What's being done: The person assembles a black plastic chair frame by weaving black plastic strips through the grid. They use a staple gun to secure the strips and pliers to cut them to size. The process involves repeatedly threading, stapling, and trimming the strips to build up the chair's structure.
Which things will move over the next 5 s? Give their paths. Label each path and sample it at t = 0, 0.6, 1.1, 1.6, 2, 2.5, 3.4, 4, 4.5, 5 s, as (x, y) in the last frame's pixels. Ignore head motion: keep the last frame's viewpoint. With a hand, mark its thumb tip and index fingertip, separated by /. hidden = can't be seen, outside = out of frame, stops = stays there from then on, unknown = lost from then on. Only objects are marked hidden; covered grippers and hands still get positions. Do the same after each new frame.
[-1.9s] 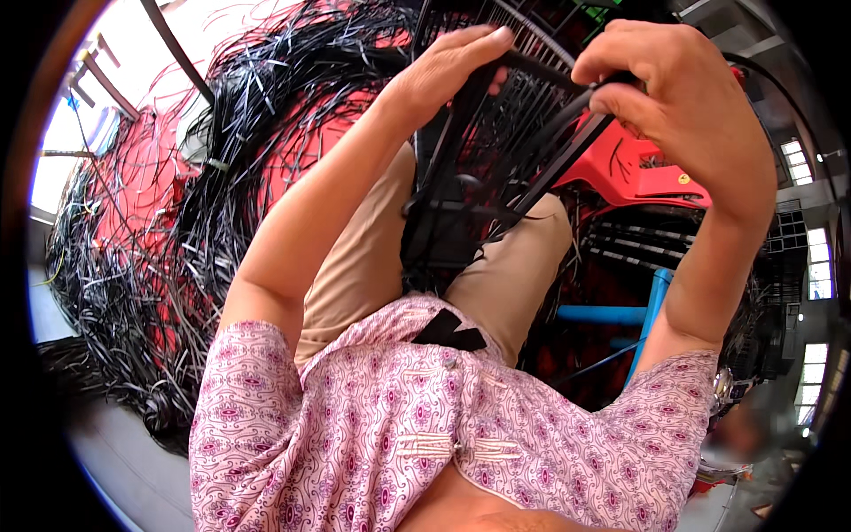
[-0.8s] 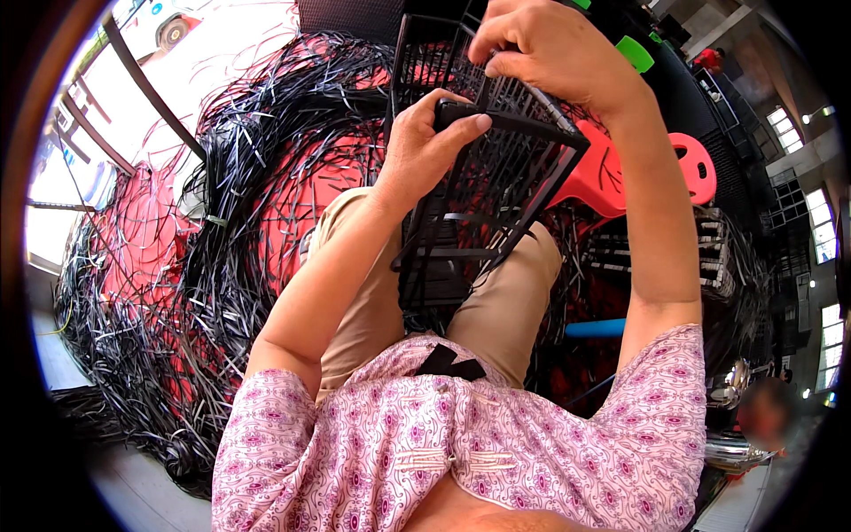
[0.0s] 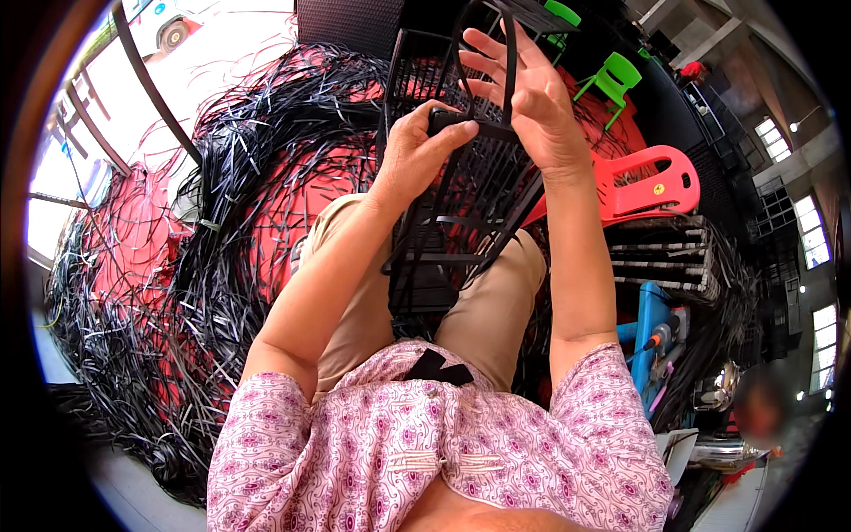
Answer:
black chair frame: (459, 170) (458, 169) (456, 171) (450, 176) (465, 181) (465, 178) (475, 178) (473, 172) (466, 181) (489, 193)
black plastic strip: (509, 53) (516, 64) (491, 74) (467, 69) (448, 68) (472, 53) (483, 85) (463, 82) (512, 122) (462, 155)
left hand: (473, 126)/(460, 128) (474, 125)/(465, 123) (475, 123)/(461, 127) (475, 126)/(460, 125) (470, 123)/(456, 125) (468, 124)/(453, 130) (466, 87)/(475, 100) (488, 131)/(484, 111) (474, 129)/(476, 115) (477, 124)/(481, 117)
right hand: (534, 78)/(501, 25) (509, 39)/(496, 10) (519, 26)/(490, 21) (464, 27)/(455, 29) (447, 34)/(440, 36) (479, 5)/(469, 5) (472, 68)/(467, 73) (440, 77)/(439, 77) (543, 97)/(528, 95) (468, 169)/(466, 172)

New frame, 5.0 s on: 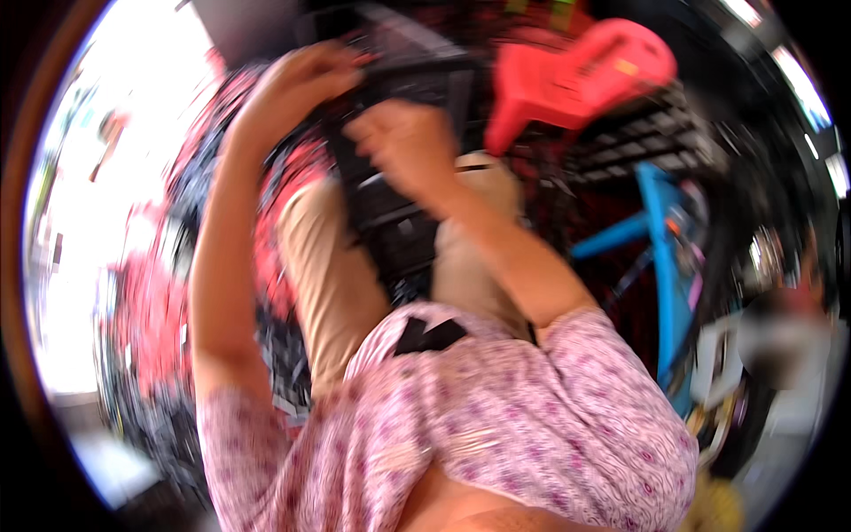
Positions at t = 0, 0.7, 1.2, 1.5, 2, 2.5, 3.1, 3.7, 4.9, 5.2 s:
black chair frame: (396, 140) (406, 128) (405, 119) (392, 149) (378, 125) (382, 137) stops
black plastic strip: (348, 117) (311, 112) (312, 101) (325, 82) (351, 54) (361, 54) (364, 104) (348, 55) (371, 106) (361, 56)
left hand: (346, 81)/(353, 71) (310, 107)/(318, 79) (307, 94)/(308, 78) (315, 95)/(324, 72) (361, 84)/(334, 67) (368, 86)/(356, 65) (363, 52)/(367, 68) (342, 52)/(355, 66) (370, 63)/(373, 85) (360, 56)/(373, 73)
right hand: (358, 129)/(362, 131) (324, 103)/(318, 134) (361, 68)/(354, 89) (341, 77)/(327, 56) (332, 38)/(346, 49) (352, 34)/(365, 20) (382, 108)/(360, 102) (352, 48)/(361, 56) (380, 107)/(366, 101) (361, 58)/(377, 58)

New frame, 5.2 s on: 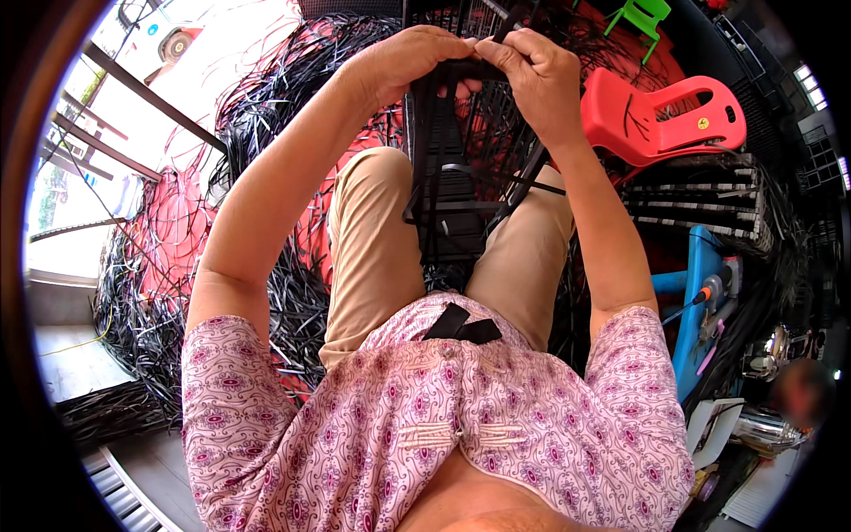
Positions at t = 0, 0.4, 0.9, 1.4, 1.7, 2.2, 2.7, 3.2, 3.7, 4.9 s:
black chair frame: (473, 133) (470, 134) (472, 135) (465, 134) (462, 137) (464, 133) (444, 139) (455, 146) (447, 137) (472, 148)
black plastic strip: (479, 45) (477, 42) (472, 35) (436, 37) (436, 18) (431, 17) (446, 28) (462, 40) (468, 30) hidden
gray pneumatic staple gun: (714, 287) (714, 287) (714, 287) (714, 287) (718, 284) (728, 297) (782, 337) (621, 196) (498, 181) (631, 204)
left hand: (477, 44)/(484, 65) (474, 31)/(479, 64) (492, 55)/(482, 69) (430, 55)/(411, 63) (427, 51)/(410, 63) (424, 51)/(404, 59) (452, 52)/(437, 58) (468, 59)/(453, 70) (471, 65)/(457, 67) (459, 60)/(437, 69)
right hand: (481, 47)/(495, 53) (480, 44)/(493, 53) (467, 34)/(478, 44) (661, 154)/(695, 146) (713, 264)/(730, 280) (725, 284)/(735, 289) (781, 335)/(805, 342) (591, 239)/(618, 207) (506, 220)/(529, 155) (597, 242)/(626, 216)

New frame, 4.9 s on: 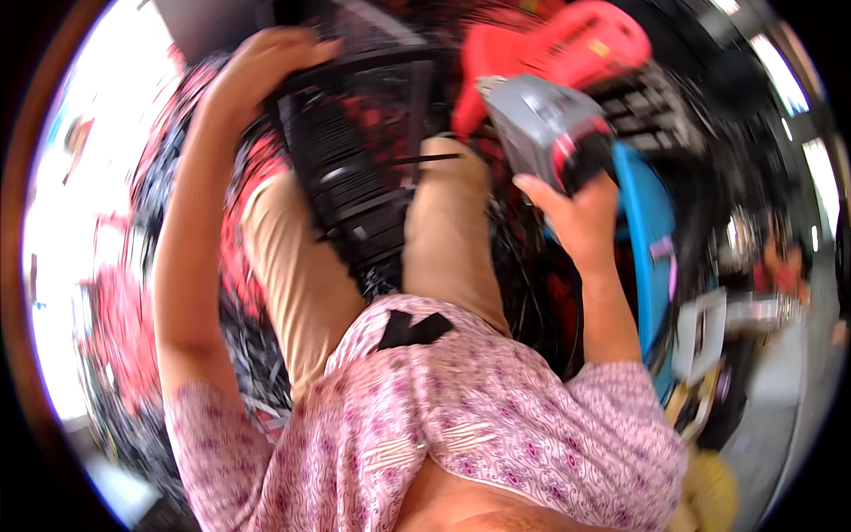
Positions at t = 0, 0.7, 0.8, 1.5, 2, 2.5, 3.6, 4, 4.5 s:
black chair frame: (366, 133) (352, 128) (361, 122) (369, 120) (363, 123) (442, 125) (335, 140) stops
black plastic strip: hidden (271, 20) (274, 18) (284, 50) (290, 47) (304, 35) (340, 8) (323, 8) hidden
gray pneumatic staple gun: (548, 133) (647, 173) stops
pink-handled cutting pliers: (666, 263) (666, 263) (666, 263) (666, 250) (694, 260) (676, 200) (412, 64) (363, 64) (400, 47)
left hand: (329, 49)/(309, 66) (278, 55)/(257, 73) (282, 54)/(262, 70) (293, 74)/(276, 82) (292, 64)/(280, 68) (527, 134)/(521, 101) (337, 36)/(328, 22) (333, 33)/(304, 56) outside
right hand: (525, 181)/(547, 146) (643, 161)/(649, 168) (647, 165)/(660, 172) (651, 249)/(665, 254) (698, 268)/(701, 256) (667, 236)/(652, 220) (426, 106)/(445, 39) (404, 80)/(393, 26) (406, 77)/(408, 21)

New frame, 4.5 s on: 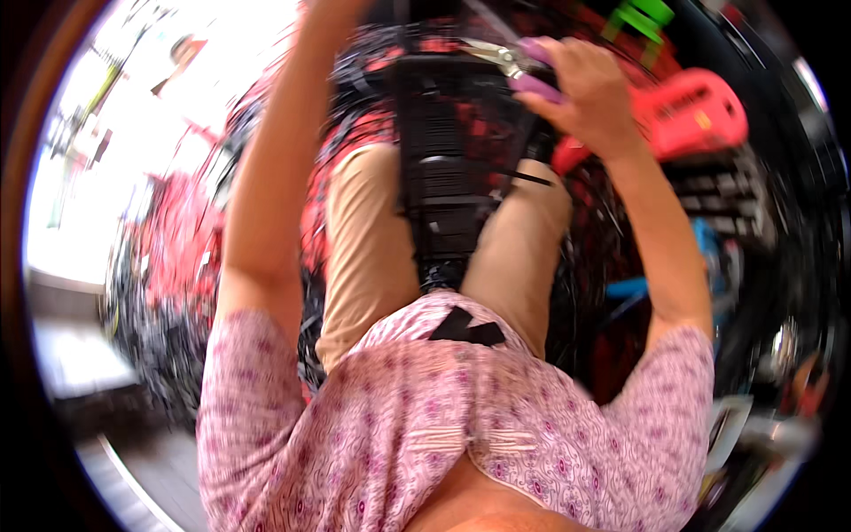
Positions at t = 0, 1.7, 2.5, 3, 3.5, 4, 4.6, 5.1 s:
black chair frame: (459, 133) (430, 108) (431, 113) (414, 126) (413, 121) (420, 112) stops
black plastic strip: hidden (415, 177) (525, 40) (459, 27) (432, 29) (445, 45) (426, 34) (431, 39)
pink-handled cutting pliers: (519, 64) (712, 301) stops
left hand: outside outside (463, 12)/(453, 9) (399, 6)/(428, 35) (398, 15)/(420, 35) (399, 34)/(420, 71) stops
right hand: (516, 94)/(528, 42) (416, 196)/(414, 208) (533, 20)/(483, 6) outside outside outside/(413, 0) outside outside

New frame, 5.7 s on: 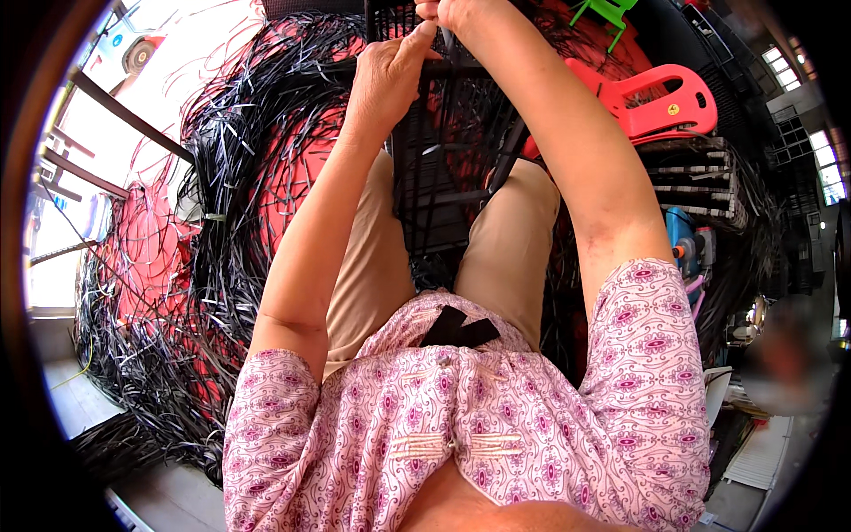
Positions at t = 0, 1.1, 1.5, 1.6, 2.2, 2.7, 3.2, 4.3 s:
black chair frame: (449, 126) (469, 138) (467, 140) (465, 139) (458, 142) (459, 136) stops
black plastic strip: (448, 40) (463, 83) (470, 107) (461, 114) (496, 80) (527, 66) (451, 56) (452, 96)
left hand: (432, 29)/(435, 62) (469, 82)/(460, 62) (467, 87)/(465, 74) (463, 86)/(461, 71) (460, 92)/(447, 66) (470, 90)/(450, 53) (466, 90)/(441, 57) (481, 41)/(468, 88)
right hand: outside outside (480, 113)/(480, 105) (465, 121)/(465, 118) (518, 74)/(497, 86) (523, 58)/(496, 36) (433, 43)/(445, 41) (478, 109)/(475, 97)

